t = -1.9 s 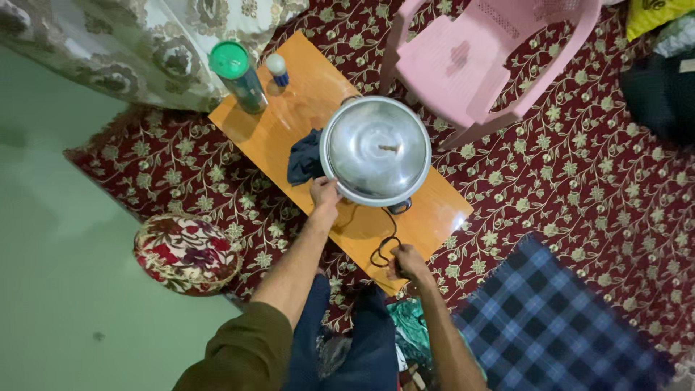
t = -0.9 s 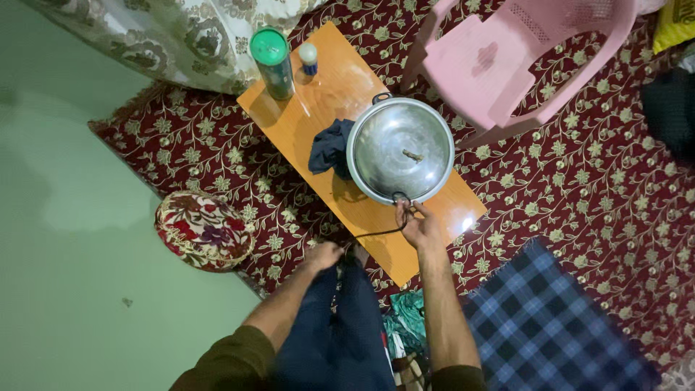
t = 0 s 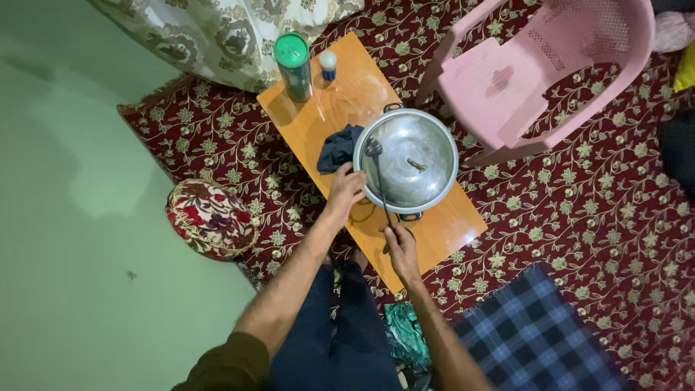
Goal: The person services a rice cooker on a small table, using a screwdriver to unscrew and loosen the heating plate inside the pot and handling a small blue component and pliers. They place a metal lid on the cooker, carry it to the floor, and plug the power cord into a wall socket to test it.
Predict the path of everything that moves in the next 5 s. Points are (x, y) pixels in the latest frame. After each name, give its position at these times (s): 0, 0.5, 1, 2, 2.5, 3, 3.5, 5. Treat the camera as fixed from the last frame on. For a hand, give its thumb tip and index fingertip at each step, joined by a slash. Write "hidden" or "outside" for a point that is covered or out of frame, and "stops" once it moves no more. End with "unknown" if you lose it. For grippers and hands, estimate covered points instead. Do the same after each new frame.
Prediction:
rice cooker with metal lid: (406, 161) (406, 161) (400, 162) (396, 176) (321, 166) (303, 160) (329, 162) (336, 154)
black power cord with plug: (384, 204) (391, 260) (411, 255) (338, 210) hidden hidden hidden hidden
left hand: (364, 174)/(355, 162) (368, 177)/(367, 185) (398, 220)/(398, 225) (334, 195)/(335, 199) (271, 122)/(270, 117) (265, 120)/(266, 115) (293, 127)/(294, 120) (293, 113)/(295, 108)
right hand: (387, 229)/(382, 230) (417, 219)/(414, 215) (394, 101)/(395, 89) (435, 130)/(440, 137) (375, 175)/(368, 190) (352, 172)/(348, 179) (379, 168)/(372, 177) (295, 90)/(321, 54)

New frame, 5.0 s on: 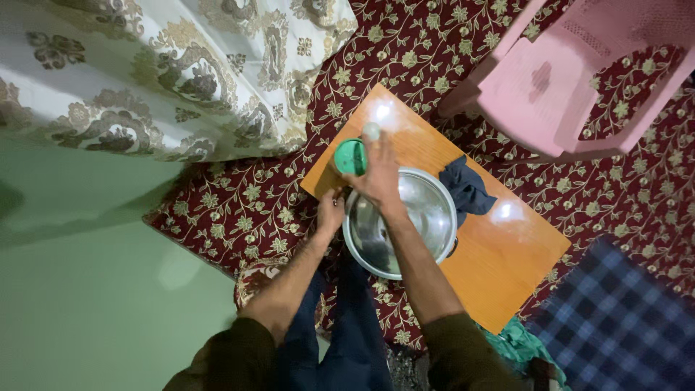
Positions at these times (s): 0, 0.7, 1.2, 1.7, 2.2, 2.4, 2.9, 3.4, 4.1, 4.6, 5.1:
rice cooker with metal lid: (404, 223) (399, 223) (395, 224) (394, 227) (392, 235) (390, 253) (417, 308) outside outside outside outside
black power cord with plug: hidden hidden hidden hidden hidden hidden (362, 233) (452, 349) outside outside outside
tall canister with green lid: (350, 162) (424, 129) (423, 139) (417, 152) (417, 152) (417, 152) (417, 152) (417, 152) hidden hidden hidden
left hand: (345, 192)/(343, 184) (338, 198)/(335, 188) (341, 198)/(335, 187) (358, 200)/(338, 184) (356, 207)/(352, 197) (355, 217)/(345, 200) (378, 250)/(365, 245) (536, 369)/(507, 351) outside outside outside
right hand: (349, 176)/(369, 133) (432, 147)/(476, 97) (419, 149)/(450, 112) (463, 184)/(500, 189) (431, 235)/(436, 230) (428, 255)/(434, 251) (467, 328)/(470, 320) outside outside outside outside

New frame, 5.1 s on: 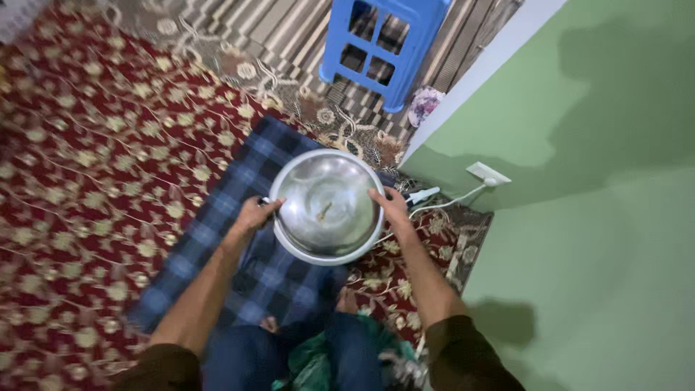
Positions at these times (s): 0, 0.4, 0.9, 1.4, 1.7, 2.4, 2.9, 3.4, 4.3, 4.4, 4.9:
rice cooker with metal lid: (327, 207) (322, 188) stops
black power cord with plug: (252, 252) (273, 239) (278, 235) (284, 231) (264, 231) (266, 225) (279, 231) (342, 201) (367, 238) (373, 236) (460, 218)
left hand: (287, 200)/(280, 208) (292, 182)/(286, 192) (300, 175)/(294, 189) (302, 190)/(289, 177) (313, 204)/(309, 184) (308, 210)/(309, 193) (316, 197)/(306, 185) (347, 204)/(345, 191) (343, 261)/(344, 253) (344, 258)/(348, 252) (389, 271)/(391, 267)
right hand: (370, 190)/(377, 187) (348, 170)/(354, 168) (347, 169)/(348, 166) (335, 177)/(349, 162) (325, 195)/(334, 175) (322, 203)/(334, 180) (324, 192)/(332, 171) (349, 205)/(348, 193) (380, 223)/(382, 214) (389, 219)/(390, 212) (453, 216)/(458, 212)

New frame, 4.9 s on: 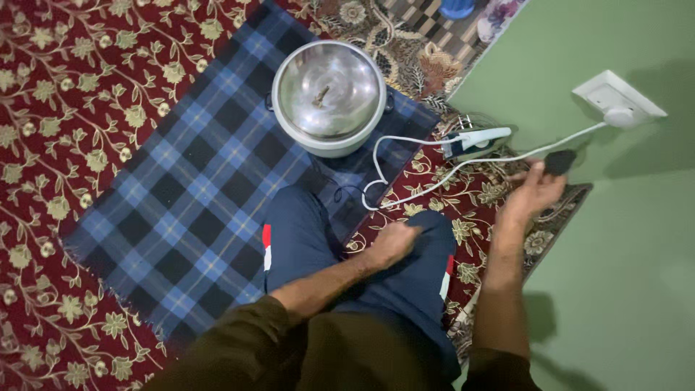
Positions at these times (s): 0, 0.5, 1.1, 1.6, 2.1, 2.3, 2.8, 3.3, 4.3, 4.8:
black power cord with plug: (552, 166) (608, 159) (575, 140) (560, 136) (556, 133) (557, 130) (569, 141) (606, 144) (592, 133) (585, 134)
white iron cord with plug: (576, 135) (576, 135) (576, 135) (608, 127) (610, 127) (612, 125) (554, 178) (522, 190) stops
left hand: (413, 237)/(418, 232) (479, 195)/(477, 189) (575, 145)/(571, 138) (560, 141)/(553, 135) (556, 138)/(550, 130) (555, 136)/(550, 129) (562, 147)/(557, 139) (608, 147)/(607, 137) (575, 141)/(574, 138) (587, 118)/(579, 117)
right hand: (539, 161)/(549, 156) (601, 144)/(584, 152) (587, 153)/(597, 154) (598, 119)/(599, 139) (599, 117)/(601, 140) (600, 119)/(591, 142) (542, 176)/(544, 187) (600, 141)/(605, 145) (583, 132)/(599, 139) (589, 130)/(604, 135)

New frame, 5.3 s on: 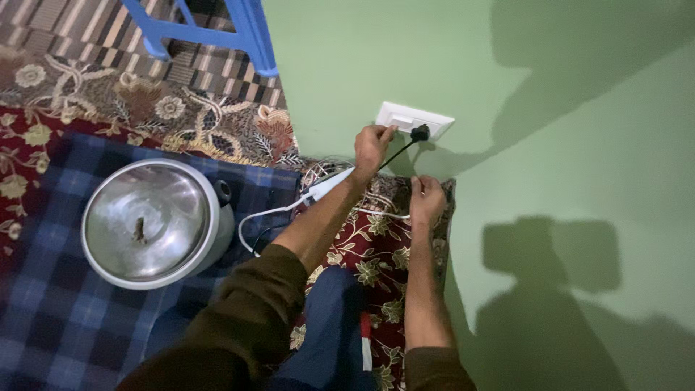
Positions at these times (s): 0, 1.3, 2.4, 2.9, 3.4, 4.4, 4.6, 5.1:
rice cooker with metal lid: (155, 224) (159, 208) (175, 219) (176, 209) (178, 214) (168, 217) (166, 213) (156, 201)
left hand: (398, 125)/(391, 134) (109, 222)/(115, 226) (242, 249)/(242, 247) (78, 208)/(75, 208) (126, 170)/(125, 173) (142, 242)/(93, 223) (140, 234)/(99, 217) (105, 200)/(96, 196)
right hand: (416, 181)/(423, 178) (204, 161)/(229, 162) (114, 186)/(121, 169) (220, 229)/(239, 227) (219, 246)/(228, 241) (205, 225)/(217, 205) (205, 213)/(216, 198) (187, 174)/(189, 166)

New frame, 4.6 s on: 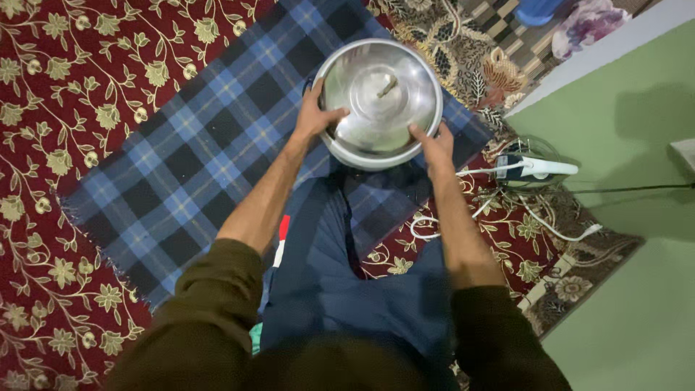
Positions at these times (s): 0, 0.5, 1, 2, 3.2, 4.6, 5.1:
rice cooker with metal lid: (377, 104) (383, 89) (389, 76) (392, 69) (396, 69) stops
left hand: (352, 110)/(324, 71) (355, 62)/(341, 52) (365, 28)/(346, 35) (369, 17)/(345, 9) (378, 18)/(350, 8) stops
right hand: (411, 127)/(421, 118) (431, 83)/(431, 75) (440, 55)/(439, 51) (393, 115)/(420, 97) (389, 131)/(426, 115) (382, 138)/(425, 118) (383, 138)/(426, 117)

